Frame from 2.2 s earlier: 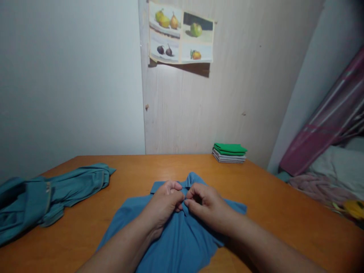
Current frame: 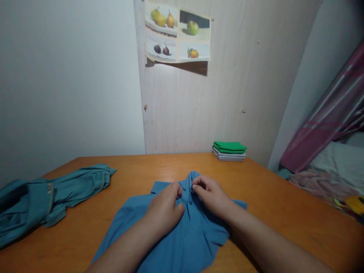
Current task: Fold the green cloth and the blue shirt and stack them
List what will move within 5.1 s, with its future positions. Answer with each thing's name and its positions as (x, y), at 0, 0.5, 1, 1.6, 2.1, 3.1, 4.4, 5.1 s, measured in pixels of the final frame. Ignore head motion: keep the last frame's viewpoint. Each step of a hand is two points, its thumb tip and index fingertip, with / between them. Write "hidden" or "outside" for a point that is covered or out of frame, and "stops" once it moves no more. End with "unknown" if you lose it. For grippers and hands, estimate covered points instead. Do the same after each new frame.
blue polo shirt: (180, 240) (179, 240) (178, 242) (178, 249) (177, 243) (176, 242) (184, 237) (184, 238)
left hand: (178, 206)/(182, 198) (181, 198)/(183, 194) (189, 225)/(186, 194) (191, 250)/(187, 203) (183, 207)/(186, 205) (181, 204)/(182, 204) (190, 195)/(187, 197) (189, 196)/(186, 197)
right hand: (193, 187)/(193, 189) (197, 192)/(189, 182) (194, 190)/(188, 180) (196, 189)/(192, 185) (195, 197)/(191, 195) (193, 201)/(189, 202) (194, 195)/(192, 193) (194, 194)/(193, 194)

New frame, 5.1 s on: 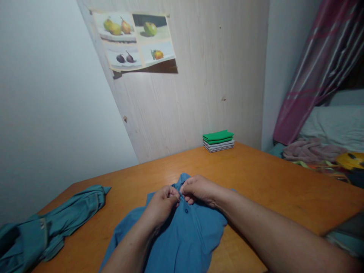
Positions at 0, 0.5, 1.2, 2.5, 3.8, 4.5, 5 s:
left hand: (180, 197)/(178, 198) (179, 194)/(177, 197) (177, 197)/(173, 190) (169, 192)/(170, 192) (175, 191)/(177, 189) (178, 192)/(177, 195) (178, 190)/(179, 193)
right hand: (185, 194)/(182, 194) (183, 197)/(183, 198) (184, 199)/(183, 200) (184, 184)/(184, 186) (181, 189)/(183, 194) (185, 185)/(185, 188) (181, 187)/(182, 188)

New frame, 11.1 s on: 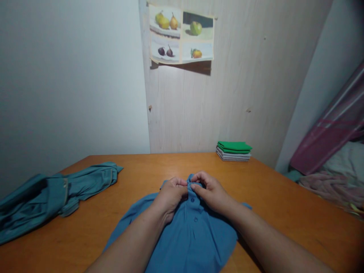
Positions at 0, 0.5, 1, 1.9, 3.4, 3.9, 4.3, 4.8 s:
left hand: (195, 190)/(188, 186) (195, 190)/(189, 189) (192, 184)/(187, 183) (192, 186)/(191, 185) (189, 186)/(183, 179) (190, 189)/(185, 185) (190, 192)/(188, 186) (195, 192)/(189, 187)
right hand: (192, 186)/(191, 183) (192, 188)/(189, 184) (200, 182)/(199, 182) (196, 181)/(197, 182) (194, 189)/(191, 189) (194, 189)/(191, 189) (193, 190)/(191, 189) (193, 187)/(192, 186)

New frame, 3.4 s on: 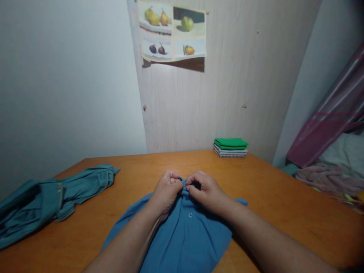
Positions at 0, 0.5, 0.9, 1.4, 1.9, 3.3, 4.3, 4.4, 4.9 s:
left hand: (185, 184)/(179, 178) (186, 187)/(181, 184) (186, 191)/(185, 185) (191, 190)/(185, 186) (186, 184)/(186, 185) (185, 192)/(180, 186) (185, 190)/(179, 184) stops

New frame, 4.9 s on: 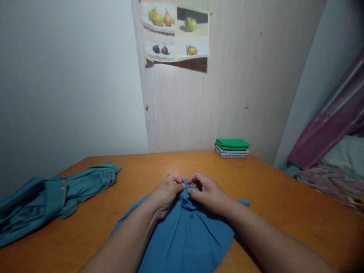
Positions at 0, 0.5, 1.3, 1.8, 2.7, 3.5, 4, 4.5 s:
left hand: (189, 188)/(182, 182) (191, 187)/(184, 183) (188, 190)/(185, 183) (190, 183)/(189, 185) (184, 184)/(179, 190) (183, 184)/(189, 180) (182, 172)/(182, 184) (184, 185)/(186, 185)
right hand: (190, 192)/(188, 186) (191, 192)/(190, 183) (192, 191)/(191, 182) (190, 186)/(192, 181) (195, 187)/(192, 177) (195, 179)/(196, 183) (193, 182)/(194, 186) (195, 186)/(194, 181)

